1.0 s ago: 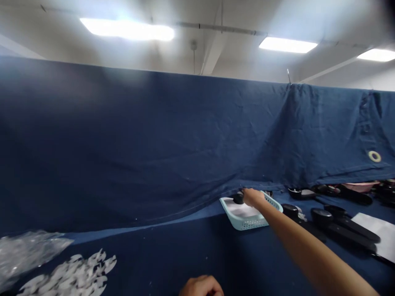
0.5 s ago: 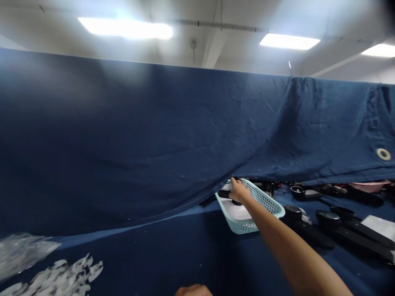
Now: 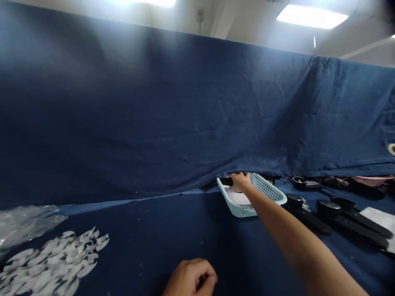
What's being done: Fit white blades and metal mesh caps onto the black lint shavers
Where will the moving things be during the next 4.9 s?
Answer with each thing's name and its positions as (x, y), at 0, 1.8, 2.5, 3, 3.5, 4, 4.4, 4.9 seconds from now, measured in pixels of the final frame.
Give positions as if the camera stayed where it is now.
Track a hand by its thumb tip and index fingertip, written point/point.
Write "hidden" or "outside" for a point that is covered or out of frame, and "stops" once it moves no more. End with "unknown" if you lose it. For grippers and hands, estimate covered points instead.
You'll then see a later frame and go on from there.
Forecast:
black lint shaver: (228, 182) hidden hidden outside outside outside outside outside
black lint shaver: hidden (243, 182) (250, 186) outside outside outside outside outside
right hand: (230, 187)/(231, 180) (242, 182)/(247, 178) (244, 177)/(251, 169) outside outside outside outside outside/(241, 286)

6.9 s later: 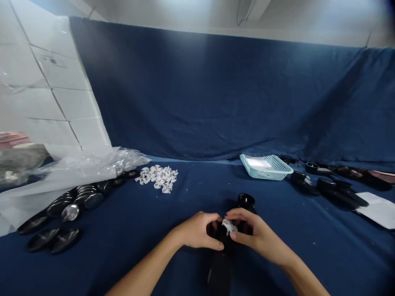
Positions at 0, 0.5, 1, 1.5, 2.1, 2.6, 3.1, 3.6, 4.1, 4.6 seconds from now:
left hand: (222, 252)/(224, 227) (223, 253)/(225, 228) (224, 253)/(225, 229) (224, 250)/(228, 216) (227, 249)/(230, 226) (227, 251)/(230, 228) (226, 247)/(229, 224) (226, 247)/(229, 229) stops
right hand: (232, 236)/(228, 217) (231, 239)/(226, 227) (233, 229)/(228, 228) (232, 227)/(230, 228) (238, 232)/(231, 230) (241, 240)/(226, 231) (239, 240)/(225, 231) (239, 239)/(227, 228) (239, 240)/(227, 230) (240, 241)/(228, 233)

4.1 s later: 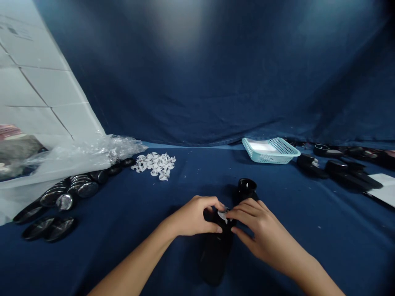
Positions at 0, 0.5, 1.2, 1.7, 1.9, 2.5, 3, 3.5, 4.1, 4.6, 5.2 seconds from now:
black lint shaver: (215, 247) (218, 248) (226, 250) (228, 241) (226, 227) (228, 230) (232, 228) (229, 229) (229, 226) (226, 224) (222, 236)
white blade: (223, 216) (222, 217) (223, 217) (222, 213) (223, 203) (225, 205) (227, 201) (224, 205) (222, 206) (223, 203) (224, 209)
left hand: (222, 235)/(228, 212) (223, 236)/(226, 215) (225, 238)/(229, 195) (225, 228)/(227, 190) (224, 215)/(222, 182) (226, 216)/(219, 178) (226, 216)/(220, 177) (228, 227)/(217, 180) (92, 195)/(88, 185) (77, 193)/(87, 185) (111, 190)/(101, 176)
right hand: (237, 227)/(224, 217) (238, 227)/(225, 221) (232, 218)/(219, 205) (229, 222)/(217, 204) (225, 211)/(215, 194) (230, 208)/(218, 194) (236, 201)/(224, 191) (239, 198)/(228, 201) (226, 210)/(232, 187) (228, 216)/(232, 184) (225, 222)/(227, 200)

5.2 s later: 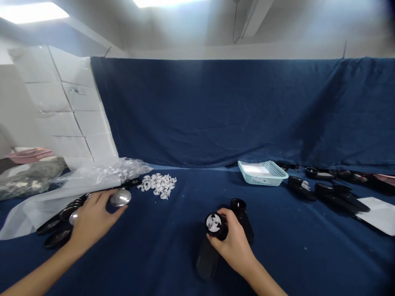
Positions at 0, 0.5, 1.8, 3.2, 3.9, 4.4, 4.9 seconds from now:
black lint shaver: (210, 247) (231, 234) (217, 238) (229, 238) (220, 226) (230, 236) (229, 239)
white blade: (214, 223) (224, 210) hidden hidden hidden hidden hidden
metal mesh cap: (121, 197) (208, 196) (208, 213) (214, 215) (207, 220) (213, 214) (215, 216)
left hand: (126, 203)/(119, 192) (210, 200)/(210, 191) (211, 216)/(210, 203) (217, 226)/(216, 202) (211, 213)/(211, 221) (218, 226)/(217, 202) (213, 215)/(213, 204)
right hand: (213, 235)/(216, 215) (234, 213)/(225, 208) (220, 214)/(217, 206) (224, 211)/(217, 217) (215, 238)/(218, 210) (225, 210)/(217, 213) (223, 211)/(218, 215)

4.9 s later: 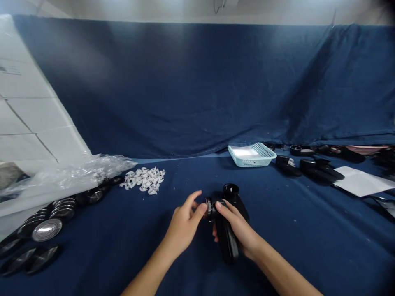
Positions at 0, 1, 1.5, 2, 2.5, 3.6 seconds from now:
black lint shaver: (225, 229) (219, 222) (214, 218) (214, 219) (224, 243) (226, 265)
metal mesh cap: (208, 208) (206, 212) (200, 216) (200, 215) (206, 213) (205, 232)
left hand: (206, 207)/(206, 195) (207, 214)/(207, 202) (203, 207)/(203, 198) (204, 212)/(207, 203) (219, 227)/(211, 201) (222, 270)/(219, 210)
right hand: (217, 202)/(212, 206) (210, 211)/(212, 203) (207, 222)/(209, 204) (209, 228)/(213, 202) (220, 205)/(207, 234) (211, 213)/(200, 225)

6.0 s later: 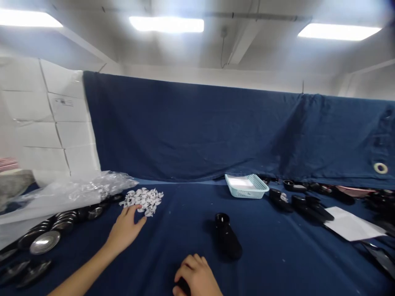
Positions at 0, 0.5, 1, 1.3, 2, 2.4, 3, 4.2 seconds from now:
black lint shaver: (228, 237) (228, 237) (228, 237) (228, 237) (228, 237) (228, 237) (228, 237) (223, 228)
white blade: hidden (149, 209) (177, 209) (207, 223) (202, 235) (201, 234) (201, 234) (191, 226)
left hand: (144, 216)/(140, 207) (150, 210)/(149, 206) (175, 214)/(176, 208) (204, 226)/(208, 219) (202, 234)/(207, 234) (201, 234)/(206, 237) (200, 236)/(204, 232) (187, 223)/(189, 226)

